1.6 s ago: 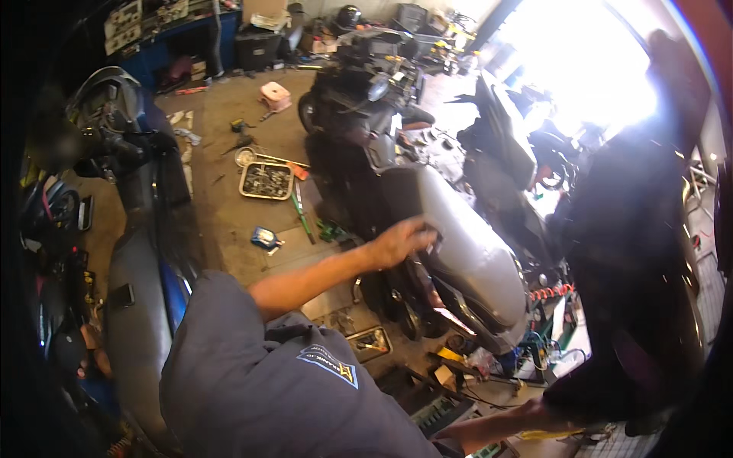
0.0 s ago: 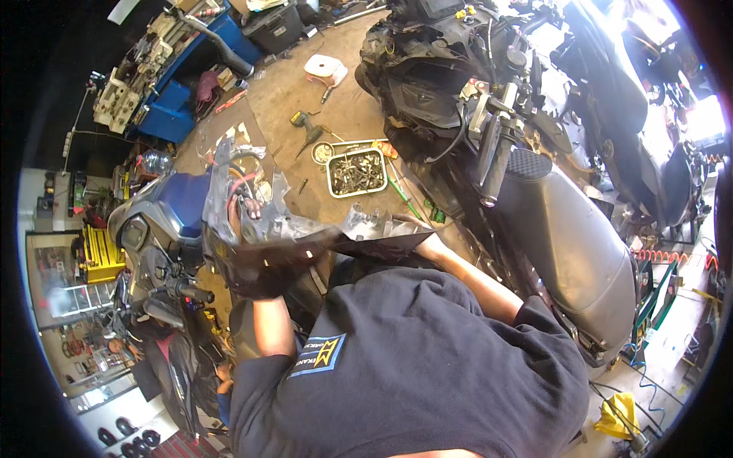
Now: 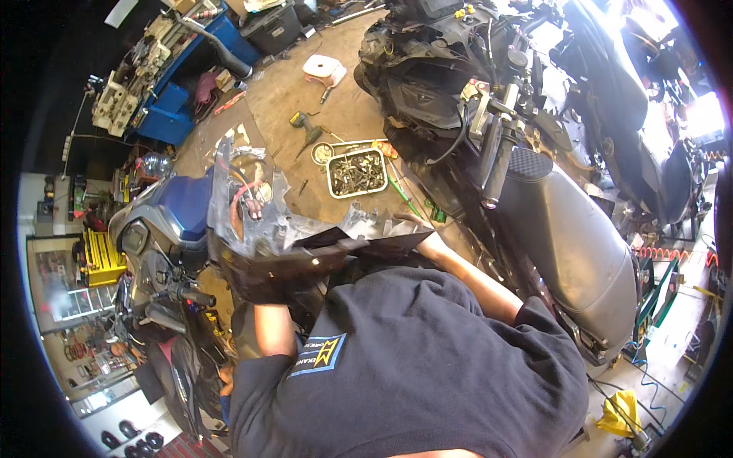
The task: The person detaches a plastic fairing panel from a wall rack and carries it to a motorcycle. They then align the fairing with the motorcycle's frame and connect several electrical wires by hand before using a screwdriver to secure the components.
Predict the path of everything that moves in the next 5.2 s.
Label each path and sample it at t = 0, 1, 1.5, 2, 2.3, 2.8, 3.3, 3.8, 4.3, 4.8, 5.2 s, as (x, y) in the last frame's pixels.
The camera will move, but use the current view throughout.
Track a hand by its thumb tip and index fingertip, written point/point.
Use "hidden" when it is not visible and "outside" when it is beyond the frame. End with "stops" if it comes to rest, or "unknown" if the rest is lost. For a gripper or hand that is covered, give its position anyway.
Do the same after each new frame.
dark plastic fairing panel: (289, 248) (274, 199) (314, 177) (331, 150) (330, 131) (340, 99) (349, 103) (355, 112) (351, 89) stops
black-sleeved electrical wires: (242, 194) (242, 194) (242, 194) (360, 127) (394, 105) (394, 92) (416, 96) (404, 93) stops
left hand: (240, 206)/(252, 201) (267, 116)/(275, 121) (294, 103)/(300, 113) (309, 91)/(312, 103) (316, 80)/(320, 92) (337, 63)/(343, 73) (346, 73)/(355, 83) (350, 82)/(356, 86) (376, 43)/(378, 41) (389, 52)/(392, 58) (391, 50)/(392, 58)
right hand: (398, 237)/(395, 219) (392, 204)/(394, 187) (407, 202)/(405, 186) (354, 114)/(361, 106) (385, 76)/(386, 71) (384, 58)/(389, 55) (409, 70)/(414, 69) (400, 71)/(402, 66) (399, 66)/(404, 69) (398, 65)/(400, 72) (395, 65)/(396, 71)

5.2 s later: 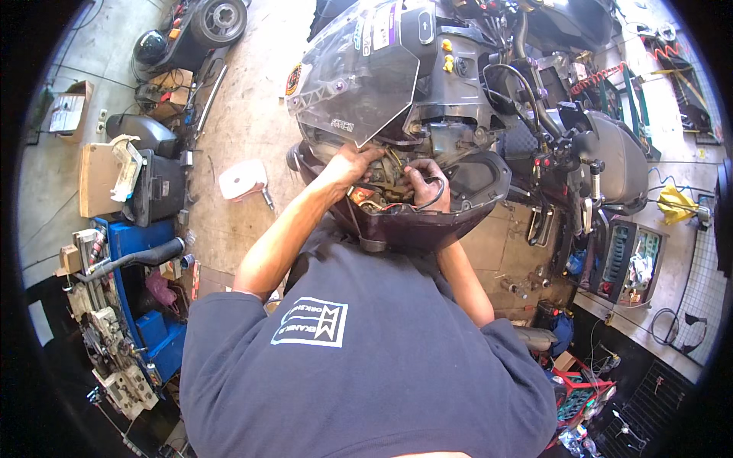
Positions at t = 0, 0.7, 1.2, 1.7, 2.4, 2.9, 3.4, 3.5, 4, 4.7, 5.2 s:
black-sleeved electrical wires: (440, 189) (437, 180) (436, 180) (436, 181) (418, 178) (415, 177) (414, 175) (411, 175) (400, 185) stops
left hand: (378, 150)/(383, 156) (383, 158)/(390, 157) (385, 157)/(390, 153) (382, 158)/(390, 151) (392, 160)/(373, 156) (384, 158)/(368, 153) (376, 151)/(370, 147) (376, 150)/(370, 147) (381, 149)/(372, 156) (374, 151)/(376, 157) (382, 153)/(379, 158)
right hand: (408, 169)/(407, 170) (408, 169)/(406, 150) (399, 170)/(398, 164) (399, 170)/(403, 164) (407, 177)/(406, 174) (401, 180)/(406, 169) (405, 177)/(414, 169) (402, 180)/(409, 172) (393, 180)/(403, 176) (395, 179)/(403, 174) (398, 176)/(407, 173)

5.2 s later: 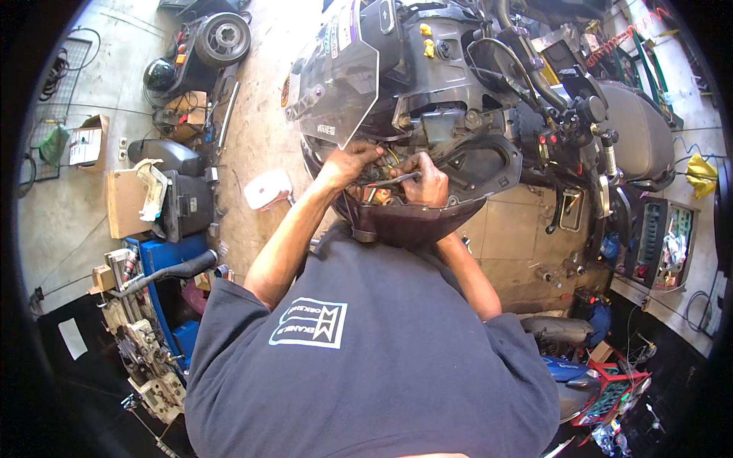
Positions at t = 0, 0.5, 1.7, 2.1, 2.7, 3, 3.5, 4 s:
black-sleeved electrical wires: (405, 177) (407, 179) (408, 182) (410, 187) (424, 201) (423, 198) (428, 198) (430, 194)
right hand: (399, 172)/(409, 168) (393, 170)/(408, 169) (392, 164)/(410, 165) (393, 159)/(408, 159) (409, 160)/(419, 157) (405, 160)/(418, 154) (400, 159)/(418, 149) (403, 156)/(421, 143)

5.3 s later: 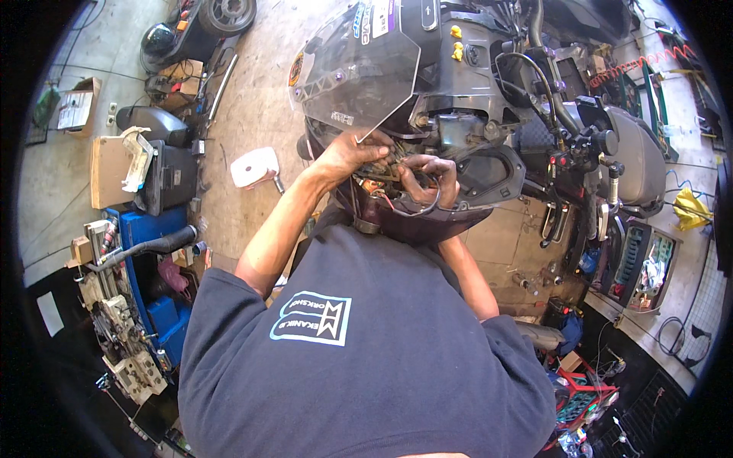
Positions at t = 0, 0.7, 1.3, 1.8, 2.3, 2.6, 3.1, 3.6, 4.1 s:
black-sleeved electrical wires: (433, 204) (436, 203) (435, 202) (433, 202) (429, 199) (428, 196) (433, 197) (437, 191) (426, 191)
right hand: (403, 167)/(427, 167) (409, 164)/(435, 157) (404, 166)/(429, 151) (401, 170)/(425, 165) (401, 170)/(423, 166) (401, 169)/(424, 165) (406, 162)/(431, 166) stops

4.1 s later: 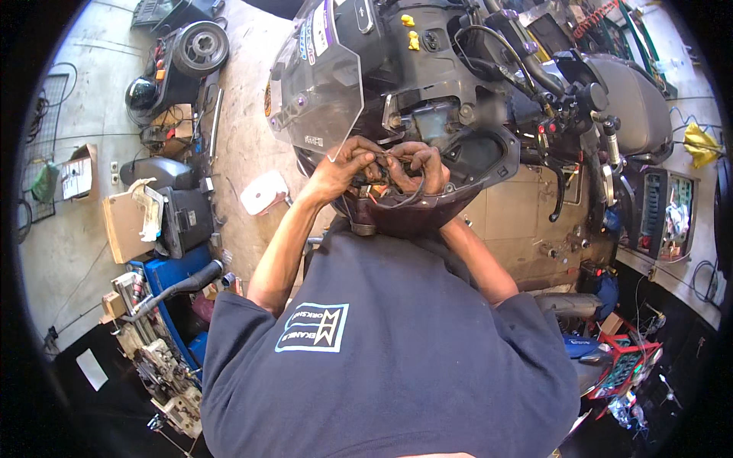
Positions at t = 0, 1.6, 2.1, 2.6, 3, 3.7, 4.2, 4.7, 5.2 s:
black-sleeved electrical wires: (418, 189) (427, 187) (418, 193) (400, 183) (398, 182) (397, 177) (399, 177) (408, 183) (407, 175)
left hand: (375, 156)/(379, 154) (382, 152)/(376, 148) (372, 144)/(378, 142) (367, 144)/(376, 145) (368, 142)/(376, 142) (379, 144)/(379, 146) (382, 143)/(387, 149) (390, 149)/(392, 152) (391, 150)/(393, 153)
right hand: (393, 157)/(417, 162) (408, 154)/(409, 150) (401, 157)/(403, 151) (395, 156)/(411, 147) (395, 158)/(407, 146) (394, 158)/(407, 145) (396, 160)/(406, 148) (397, 164)/(407, 154) (401, 168)/(407, 150)

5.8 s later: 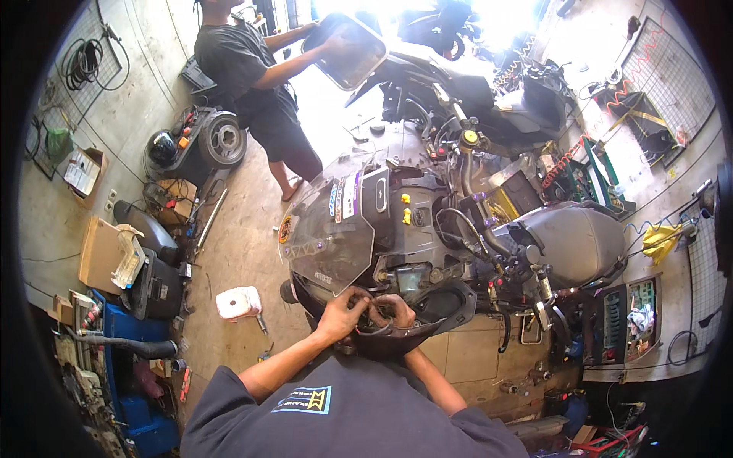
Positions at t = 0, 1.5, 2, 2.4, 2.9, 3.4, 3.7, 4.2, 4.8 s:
black-sleeved electrical wires: (385, 327) (370, 315) (375, 320) (378, 311) (382, 323) (370, 319) (368, 323) (374, 325) (374, 325)
left hand: (368, 299)/(366, 296) (351, 286)/(353, 284) (362, 302)/(354, 292) (355, 301)/(352, 291) (364, 303)/(361, 296) (354, 302)/(353, 300) (352, 299)/(352, 289) (352, 298)/(352, 285) (353, 301)/(358, 295)

